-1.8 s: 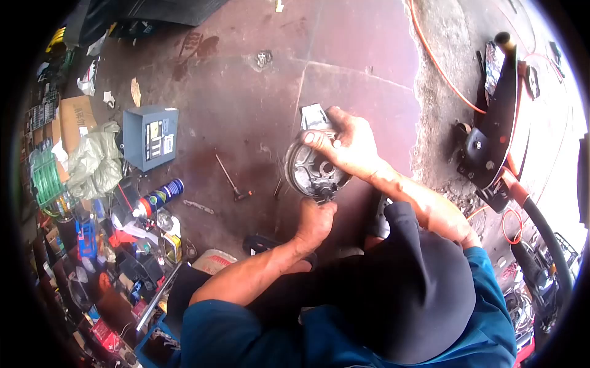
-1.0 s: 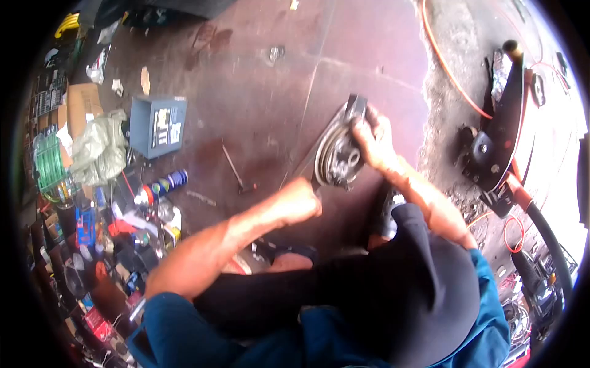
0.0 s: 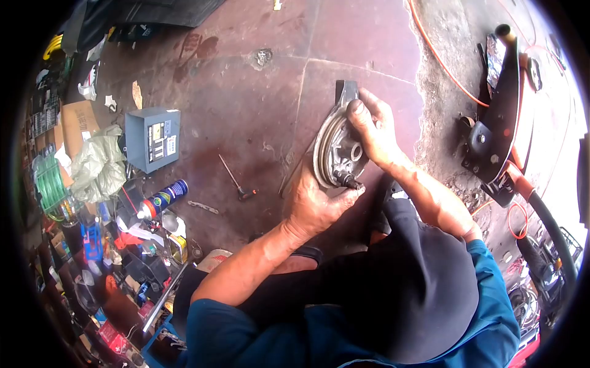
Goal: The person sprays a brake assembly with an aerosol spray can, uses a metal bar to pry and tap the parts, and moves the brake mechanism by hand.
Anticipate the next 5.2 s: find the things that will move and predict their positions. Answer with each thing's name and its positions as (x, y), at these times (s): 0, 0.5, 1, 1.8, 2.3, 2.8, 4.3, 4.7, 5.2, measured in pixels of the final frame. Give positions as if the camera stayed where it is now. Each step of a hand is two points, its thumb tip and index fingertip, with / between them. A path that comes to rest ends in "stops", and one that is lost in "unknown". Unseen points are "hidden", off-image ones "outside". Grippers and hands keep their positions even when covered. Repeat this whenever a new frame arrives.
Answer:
round metal drum brake assembly: (339, 145) (349, 128) (349, 130) (336, 144) (344, 133) (344, 135) (338, 134) (354, 138) (359, 115)
left hand: (358, 190)/(334, 145) (372, 148)/(326, 113) (320, 140)/(344, 138) (319, 156)/(338, 161) (302, 130)/(330, 135) (311, 137)/(339, 148) (312, 140)/(337, 152) (325, 132)/(343, 155) (242, 140)/(229, 139)
right hand: (347, 103)/(340, 96) (377, 100)/(341, 106) (369, 94)/(343, 109) (344, 114)/(341, 97) (377, 95)/(351, 104) (368, 87)/(352, 88) (358, 89)/(346, 89) (380, 101)/(359, 104) (365, 88)/(377, 83)

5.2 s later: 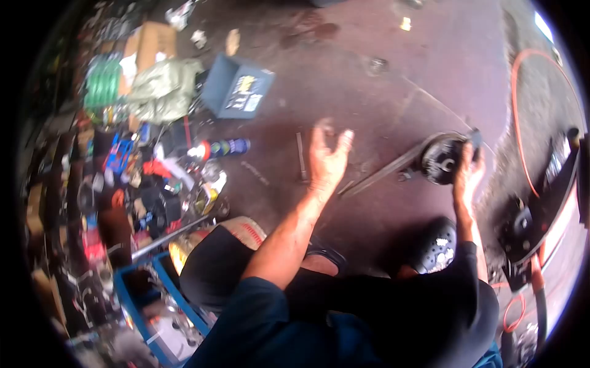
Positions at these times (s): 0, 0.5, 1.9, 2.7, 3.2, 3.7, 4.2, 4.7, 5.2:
round metal drum brake assembly: (446, 158) (440, 142) (460, 144) stops
blue aerosol spray can: (222, 148) (222, 148) (383, 158) (403, 150) (404, 150) (407, 151) (411, 152) (415, 152) (420, 153)
left hand: (346, 132)/(330, 124) (203, 143)/(182, 154) (396, 168)/(421, 140) (408, 161)/(439, 136) (407, 159)/(437, 137) unknown
right hand: (462, 138)/(469, 138) (446, 141)/(465, 131) (472, 155)/(483, 148) (468, 156)/(480, 149) stops

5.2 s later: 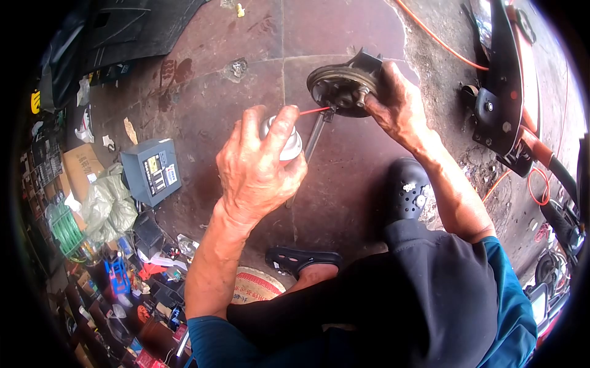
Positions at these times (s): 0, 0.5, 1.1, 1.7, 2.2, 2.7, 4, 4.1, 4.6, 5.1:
round metal drum brake assembly: (344, 89) (349, 89) (363, 95) (350, 110) (343, 120) (353, 113) (330, 134) (329, 139) (352, 129) (351, 127)
blue aerosol spray can: (284, 141) (162, 172) (175, 188) (172, 195) stops
left hand: (290, 151)/(294, 109) (145, 163)/(121, 180) (157, 187)/(143, 202) (367, 152)/(345, 111) (348, 147)/(328, 135) (349, 140)/(328, 111) (299, 153)/(323, 155) (299, 160)/(319, 154) (326, 144)/(328, 123) (315, 151)/(343, 163)
right hand: (366, 94)/(376, 75) (371, 93)/(378, 77) (375, 81)/(382, 62) (360, 71)/(353, 72) (353, 68)/(346, 79) (374, 78)/(350, 90) (329, 79)/(328, 77) (329, 85)/(326, 83) (361, 92)/(345, 105) (354, 89)/(345, 99)

